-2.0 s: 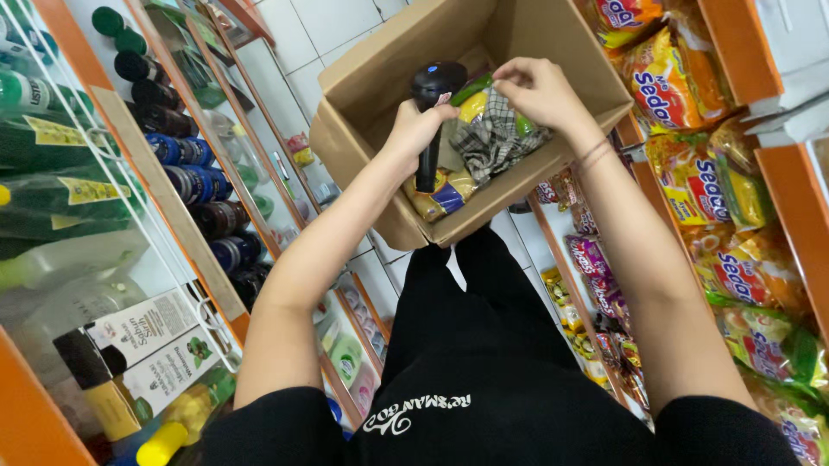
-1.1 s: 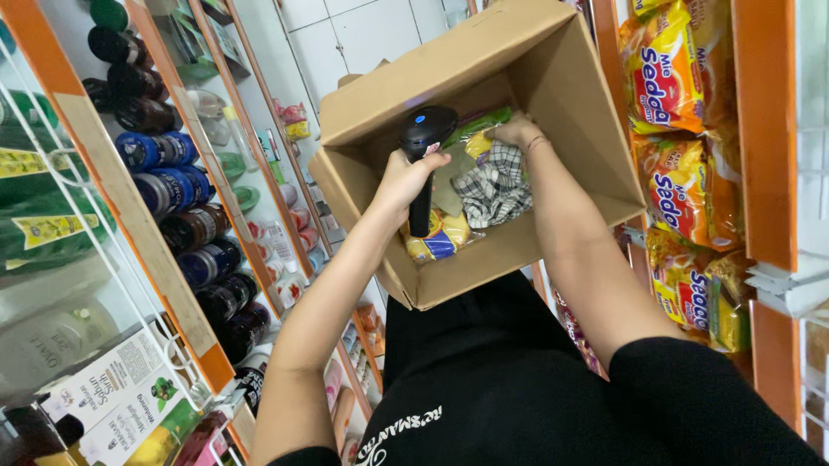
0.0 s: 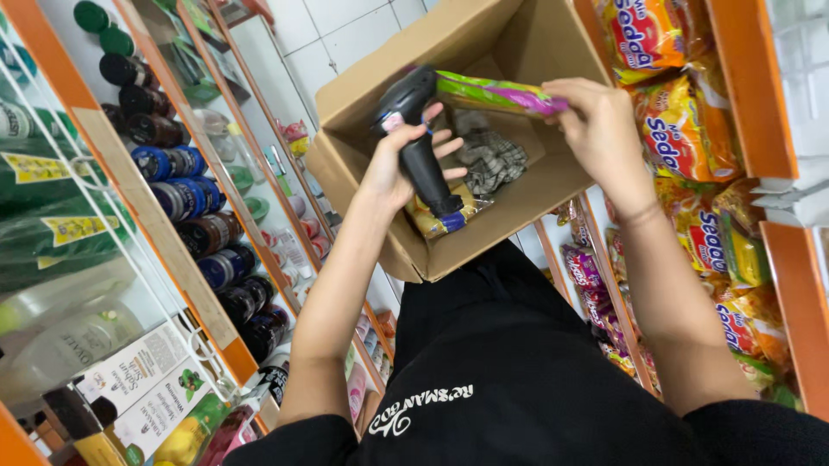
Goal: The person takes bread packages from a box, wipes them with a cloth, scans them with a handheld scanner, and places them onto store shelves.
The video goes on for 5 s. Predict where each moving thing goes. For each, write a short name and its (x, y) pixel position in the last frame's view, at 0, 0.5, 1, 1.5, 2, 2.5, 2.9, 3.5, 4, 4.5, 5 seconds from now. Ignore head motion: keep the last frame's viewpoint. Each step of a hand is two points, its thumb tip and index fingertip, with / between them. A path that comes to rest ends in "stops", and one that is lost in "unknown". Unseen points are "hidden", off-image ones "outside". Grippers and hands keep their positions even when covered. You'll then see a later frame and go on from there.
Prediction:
black handheld barcode scanner: (414, 127) (425, 161) (397, 173) (514, 206) (557, 222) (489, 115) (473, 124) hidden hidden (698, 420) hidden
green and purple Sisir Kentang bread package: (499, 96) (555, 139) (525, 152) (556, 91) (558, 98) (673, 109) (624, 102) (588, 169) (646, 365) outside outside
left hand: (419, 130)/(439, 108) (415, 187)/(448, 121) (413, 235)/(429, 140) (510, 243)/(497, 180) (556, 253)/(547, 185) (483, 147)/(472, 111) (475, 129)/(469, 112) (539, 221)/(511, 123) (587, 237)/(642, 247) outside outside
right hand: (561, 109)/(545, 94) (621, 189)/(625, 177) (595, 184)/(596, 101) (576, 154)/(626, 91) (577, 152)/(633, 93) (645, 160)/(753, 137) (618, 172)/(667, 151) (629, 238)/(686, 186) (737, 392)/(762, 289) outside outside

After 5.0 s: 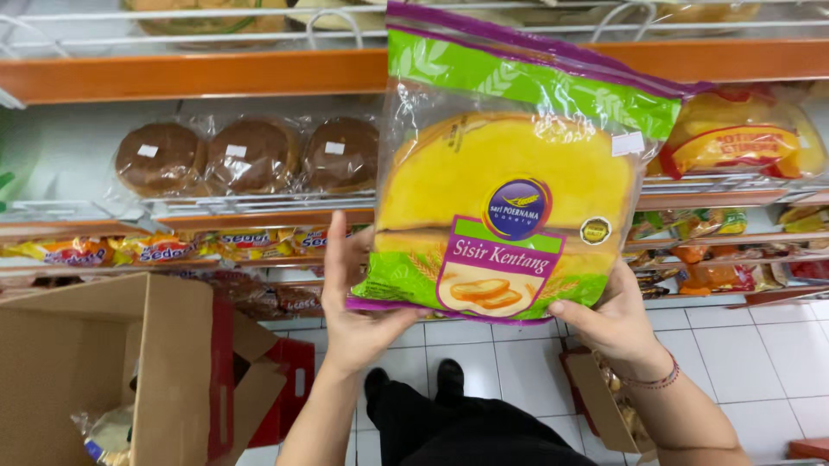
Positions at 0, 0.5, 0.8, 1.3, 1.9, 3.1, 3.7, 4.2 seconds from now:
green and purple Sisir Kentang bread package: (512, 175) (585, 64) outside hidden outside outside hidden hidden
left hand: (425, 311)/(357, 224) (412, 204)/(390, 144) (420, 65)/outside unknown
right hand: (552, 305)/(560, 240) (643, 214)/(672, 132) (754, 64)/outside outside outside (818, 4)/outside (476, 261)/(473, 244) (265, 313)/(259, 309)

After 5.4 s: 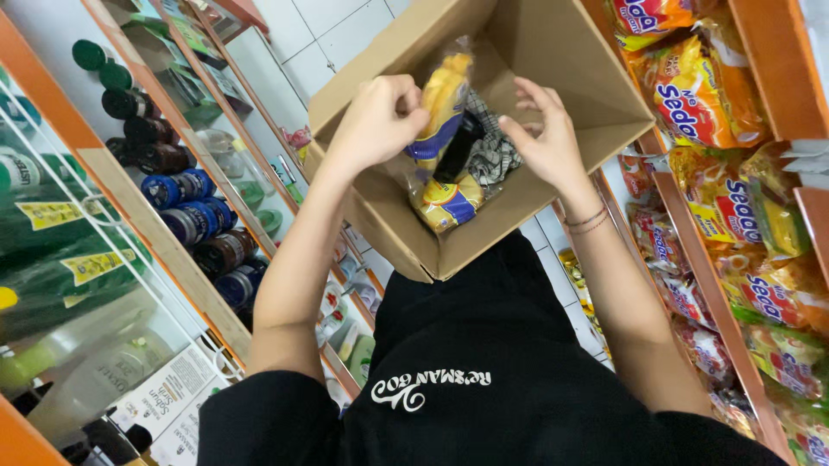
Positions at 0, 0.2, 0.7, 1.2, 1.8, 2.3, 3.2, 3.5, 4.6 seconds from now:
black handheld barcode scanner: (459, 145) (459, 145) (459, 145) (459, 145) (459, 145) (461, 124) (470, 54) (538, 155) (625, 224)
blue-banded Mutiara bread package: (440, 110) (470, 125) (511, 117) (544, 102) (561, 100) (565, 120) (609, 117) (605, 110) (697, 283)
left hand: (421, 117)/(408, 119) (412, 100)/(412, 107) (432, 93)/(436, 83) (446, 78)/(448, 81) (513, 135)/(518, 72) (476, 40)/(500, 70) (445, 130)/(440, 61) (534, 210)/(529, 161) (596, 276)/(623, 219)
right hand: (504, 122)/(514, 83) (505, 115)/(506, 73) (606, 81)/(583, 92) (668, 77)/(657, 74) (693, 96)/(663, 85) (586, 153)/(631, 91) (609, 150)/(639, 122) (598, 152)/(634, 118) (655, 332)/(654, 333)

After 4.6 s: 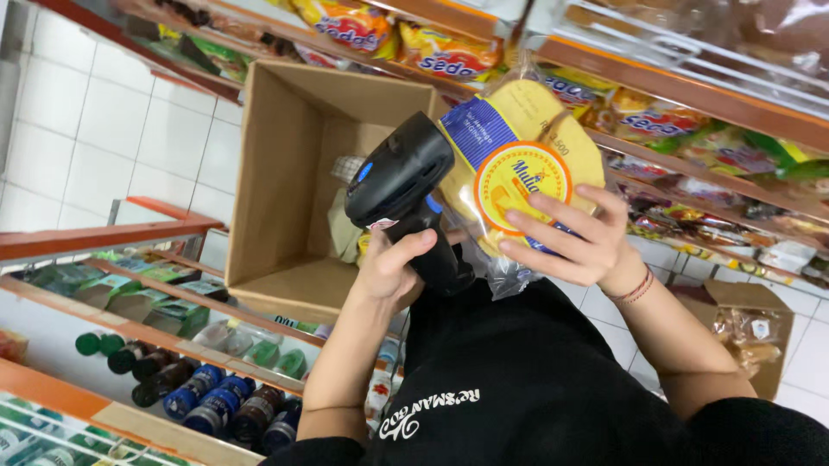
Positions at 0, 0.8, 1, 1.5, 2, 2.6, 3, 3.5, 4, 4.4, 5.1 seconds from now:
black handheld barcode scanner: (404, 188) (734, 327) (816, 319) outside outside outside outside outside hidden outside (684, 325)
blue-banded Mutiara bread package: (525, 175) outside outside outside outside hidden hidden hidden hidden hidden hidden
left hand: (434, 234)/(428, 178) (762, 387)/(800, 323) outside outside outside outside unknown
right hand: (523, 235)/(508, 240) outside outside outside outside unknown

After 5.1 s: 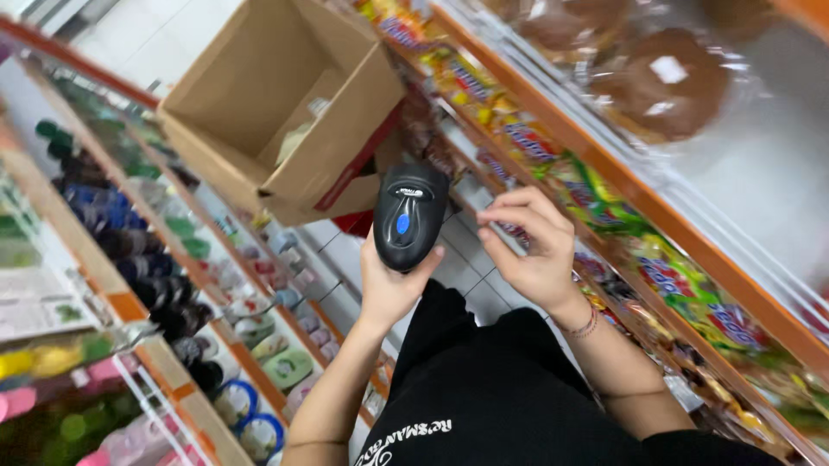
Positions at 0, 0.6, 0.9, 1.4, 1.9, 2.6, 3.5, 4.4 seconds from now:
black handheld barcode scanner: (409, 215) (214, 184) (189, 107) (224, 110) (230, 97) (199, 61) (237, 65) (160, 23)
blue-banded Mutiara bread package: hidden (295, 154) (295, 154) (295, 154) (298, 153) (222, 34) outside outside
black and white checkered cloth: hidden (278, 103) (278, 103) (330, 114) (325, 108) stops
left hand: (443, 245)/(421, 216) (248, 197)/(223, 186) (231, 119)/(211, 115) (251, 110)/(240, 114) (254, 111)/(240, 101) (222, 87)/(204, 56) (243, 95)/(227, 47) (166, 59)/(206, 12)
right hand: (484, 229)/(485, 215) (304, 136)/(293, 127) (257, 95)/(248, 87) (361, 168)/(366, 153) (301, 124)/(309, 126) outside outside (247, 26)/(253, 5)

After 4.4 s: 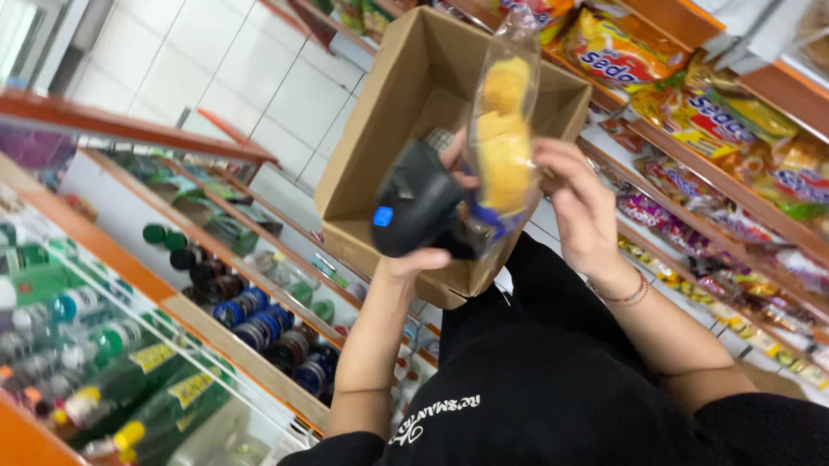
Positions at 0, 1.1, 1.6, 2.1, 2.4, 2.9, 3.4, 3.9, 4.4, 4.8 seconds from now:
black handheld barcode scanner: (418, 205) outside outside outside outside hidden hidden hidden outside outside
blue-banded Mutiara bread package: (501, 142) outside outside outside outside outside outside outside outside hidden
left hand: (448, 257)/(467, 173) outside outside outside outside unknown
right hand: (545, 192)/(534, 153) outside outside outside outside unknown

